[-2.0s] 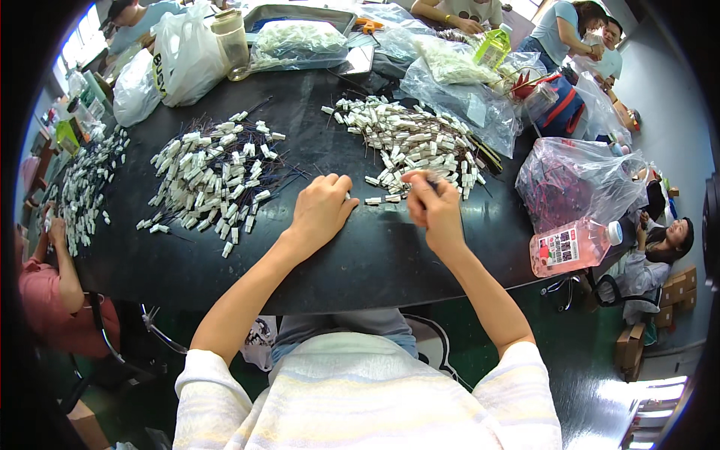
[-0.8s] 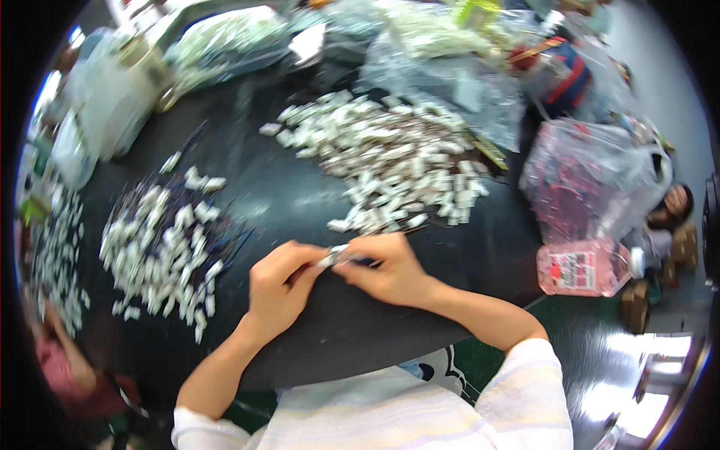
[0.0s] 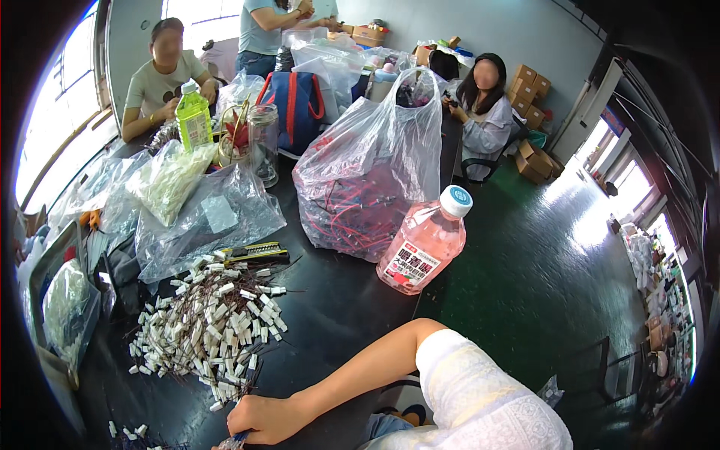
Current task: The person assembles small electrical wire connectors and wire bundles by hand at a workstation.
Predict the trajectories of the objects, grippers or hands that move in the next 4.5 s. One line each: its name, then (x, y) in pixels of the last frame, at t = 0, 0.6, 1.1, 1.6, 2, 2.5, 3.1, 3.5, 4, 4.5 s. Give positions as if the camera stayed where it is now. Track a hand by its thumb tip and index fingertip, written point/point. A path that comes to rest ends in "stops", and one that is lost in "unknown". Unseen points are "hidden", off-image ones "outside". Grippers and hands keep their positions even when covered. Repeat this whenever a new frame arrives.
bundle of dark blue wires: (237, 439) hidden hidden hidden (237, 437) (231, 359) (254, 405) (258, 404) (246, 402) (256, 404)
white connector with brown wire: hidden hidden hidden hidden hidden (230, 420) (231, 433) (233, 435) (237, 439) (245, 433)
left hand: (236, 449)/(232, 446) (239, 449)/(232, 445) (243, 449)/(238, 445) (239, 449)/(232, 442) outside outside/(157, 438) (232, 434)/(236, 426) (236, 437)/(239, 427) (247, 442)/(237, 435) (248, 436)/(244, 429)
right hand: (249, 445)/(247, 435) (245, 444)/(245, 433) (246, 442)/(246, 437) (238, 441)/(235, 433) (243, 449)/(240, 441) (230, 365)/(231, 366) (255, 418)/(253, 413) (260, 417)/(261, 410) (248, 415)/(252, 413) (254, 421)/(255, 416)

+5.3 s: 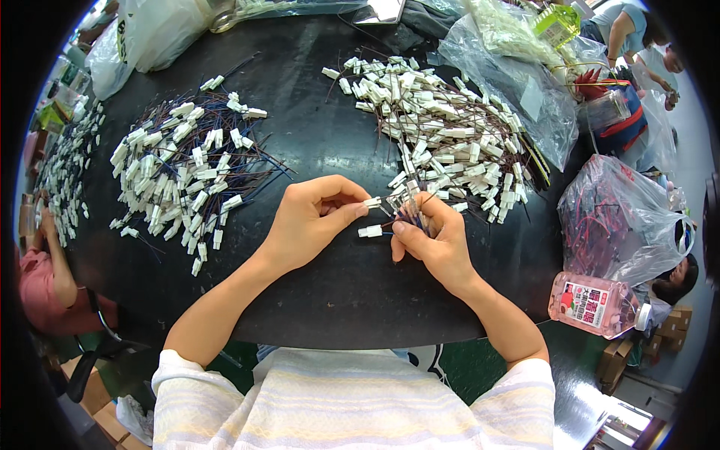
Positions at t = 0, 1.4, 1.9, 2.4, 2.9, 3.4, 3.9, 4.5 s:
bundle of dark blue wires: (414, 217) (412, 218) (368, 195) (346, 188) (358, 194) (358, 193) (356, 188) (353, 184)
white connector with brown wire: (372, 202) (373, 222) hidden hidden hidden hidden hidden hidden
left hand: (362, 210)/(365, 202) (383, 175)/(380, 170) (356, 169)/(361, 156) (356, 170)/(359, 154) (341, 172)/(344, 156) (337, 169)/(340, 164) (343, 173)/(345, 164) (354, 183)/(356, 181)
right hand: (399, 225)/(400, 223) (399, 226)/(401, 216) (366, 212)/(371, 205) (348, 203)/(349, 195) (355, 208)/(358, 199) (350, 209)/(353, 199) (352, 202)/(357, 194) (348, 201)/(353, 192)

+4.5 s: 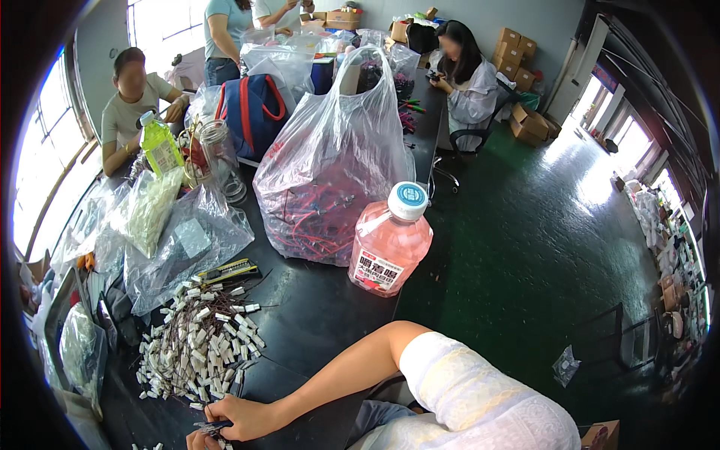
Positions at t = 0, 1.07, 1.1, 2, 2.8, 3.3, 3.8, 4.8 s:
bundle of dark blue wires: (216, 426) (217, 429) (218, 430) (239, 409) (237, 406) (244, 409) (235, 413) (239, 401)
white connector with brown wire: hidden hidden hidden (227, 440) (236, 436) (240, 439) (232, 433) (239, 428)
left hand: (205, 437)/(207, 433) (214, 448)/(212, 443) outside/(214, 446) (231, 440)/(224, 433) (238, 440)/(231, 433) (240, 442)/(234, 433) (231, 435)/(218, 429) (224, 437)/(219, 427)
right hand: (226, 434)/(222, 427) (224, 438)/(217, 429) (225, 440)/(217, 431) (244, 424)/(241, 417) (242, 420)/(237, 414) (248, 423)/(245, 419) (237, 424)/(235, 421) (241, 413)/(239, 412)

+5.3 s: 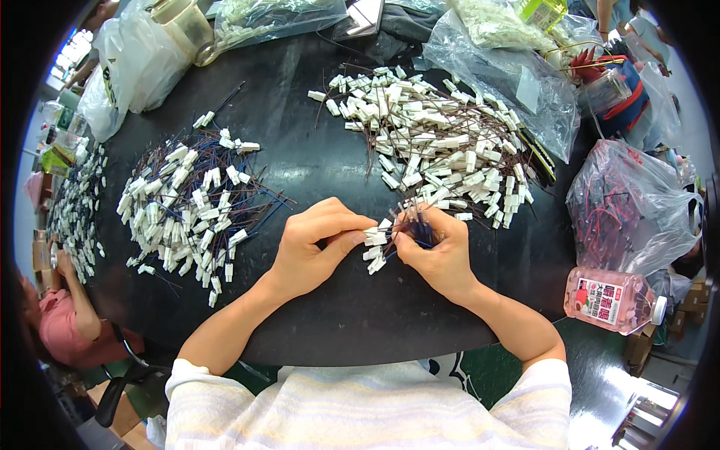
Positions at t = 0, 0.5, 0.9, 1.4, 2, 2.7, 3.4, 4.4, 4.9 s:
bundle of dark blue wires: (417, 227) (431, 226) (454, 197) (428, 224) (417, 237) (428, 229) (418, 235) (424, 229) (418, 228)
white connector with brown wire: hidden hidden (380, 226) (362, 226) (371, 244) (375, 241) (367, 246) (368, 247) (372, 268)
white connector with brown wire: hidden hidden hidden hidden hidden (377, 220) (368, 232) (381, 235) (381, 244)
white connector with brown wire: hidden hidden hidden hidden hidden hidden (382, 175) (385, 177) (368, 217)
left hand: (360, 232)/(369, 220) (396, 261)/(413, 224) (176, 173)/(172, 139) (361, 233)/(362, 218) (366, 249)/(372, 235) (368, 221)/(374, 211) (361, 235)/(363, 227) (371, 178)/(381, 167) (359, 218)/(365, 214)
right hand: (400, 232)/(401, 230) (407, 232)/(407, 226) (444, 202)/(432, 189) (405, 229)/(402, 226) (394, 246)/(396, 239) (407, 236)/(404, 236) (396, 244)/(403, 244) (407, 233)/(401, 233) (403, 235)/(404, 233)

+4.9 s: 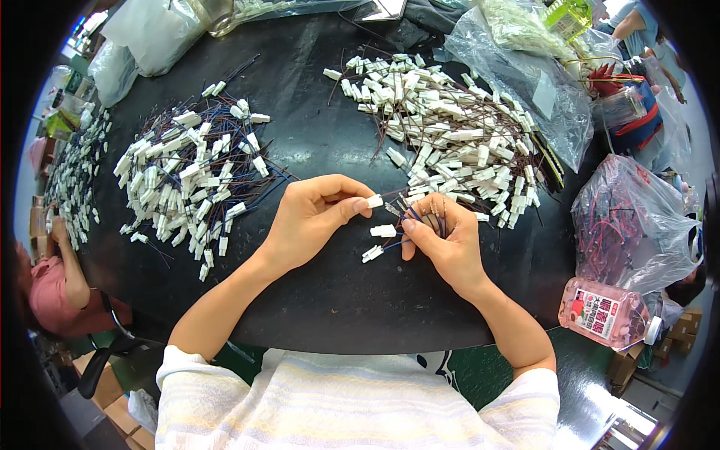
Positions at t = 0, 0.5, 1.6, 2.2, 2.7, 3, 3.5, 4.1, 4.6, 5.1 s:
bundle of dark blue wires: (423, 218) (423, 222) (431, 215) (428, 215) (425, 226) (436, 225) (438, 215) (426, 218) (423, 224) (428, 214)
white connector with brown wire: (372, 254) (372, 259) (375, 247) (372, 240) (375, 258) (383, 262) (383, 243) (381, 253) (381, 263) (385, 260)
white connector with brown wire: (384, 231) (380, 234) (386, 224) (383, 226) (379, 239) (392, 241) (398, 227) (389, 237) (383, 246) (392, 239)
white connector with brown wire: (374, 201) (376, 212) (391, 211) (391, 215) hidden hidden hidden hidden hidden hidden
white connector with brown wire: hidden hidden (373, 198) (379, 215) (389, 225) (392, 223) (397, 215) (386, 224) (380, 232) (389, 228)
white connector with brown wire: hidden hidden hidden hidden hidden hidden (393, 177) (364, 197) (380, 218) (389, 212)
left hand: (364, 202)/(370, 198) (367, 211)/(377, 205) (358, 200)/(361, 194) (362, 215)/(364, 208) (372, 230)/(378, 222) (376, 205)/(380, 194) (381, 176)/(383, 167) (369, 199)/(372, 192) (377, 216)/(383, 211) (388, 164)/(391, 155)

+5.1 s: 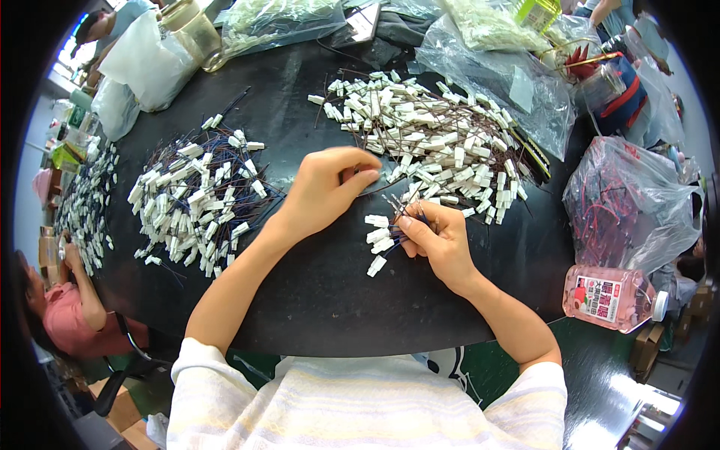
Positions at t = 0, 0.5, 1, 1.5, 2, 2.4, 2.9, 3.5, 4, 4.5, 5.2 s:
bundle of dark blue wires: (414, 218) (413, 220) (410, 228) (410, 217) (407, 225) (412, 231) (412, 224) (408, 229) (406, 226) stops
white connector with brown wire: (378, 235) (376, 236) (374, 249) (374, 242) hidden hidden hidden hidden hidden hidden hidden
white connector with brown wire: (377, 220) (375, 223) (370, 236) (369, 232) hidden hidden hidden hidden hidden hidden hidden
white connector with brown wire: hidden (364, 196) (368, 214) (372, 223) (377, 228) (370, 241) (375, 228) (371, 241) hidden hidden hidden
white connector with brown wire: hidden hidden hidden hidden hidden hidden (356, 204) (368, 223) (365, 224) (360, 224) hidden
white connector with brown wire: hidden hidden hidden hidden hidden hidden (352, 161) (352, 161) (355, 163) (357, 200) (368, 218)
left hand: (373, 176)/(375, 167) (357, 192)/(357, 194) (356, 211)/(365, 208) (364, 224)/(370, 217) (364, 223)/(370, 217) (366, 176)/(374, 168) (352, 202)/(356, 198) (364, 218)/(370, 216) (348, 168)/(356, 158) (350, 204)/(351, 193) (356, 223)/(360, 213)
right hand: (402, 223)/(403, 239) (402, 221)/(404, 237) (395, 229)/(401, 247) (399, 225)/(401, 235) (391, 232)/(396, 239) (390, 237)/(393, 241) (396, 224)/(396, 230) (393, 234)/(394, 240) (392, 228)/(392, 239) (390, 226)/(387, 239) (395, 225)/(390, 236)

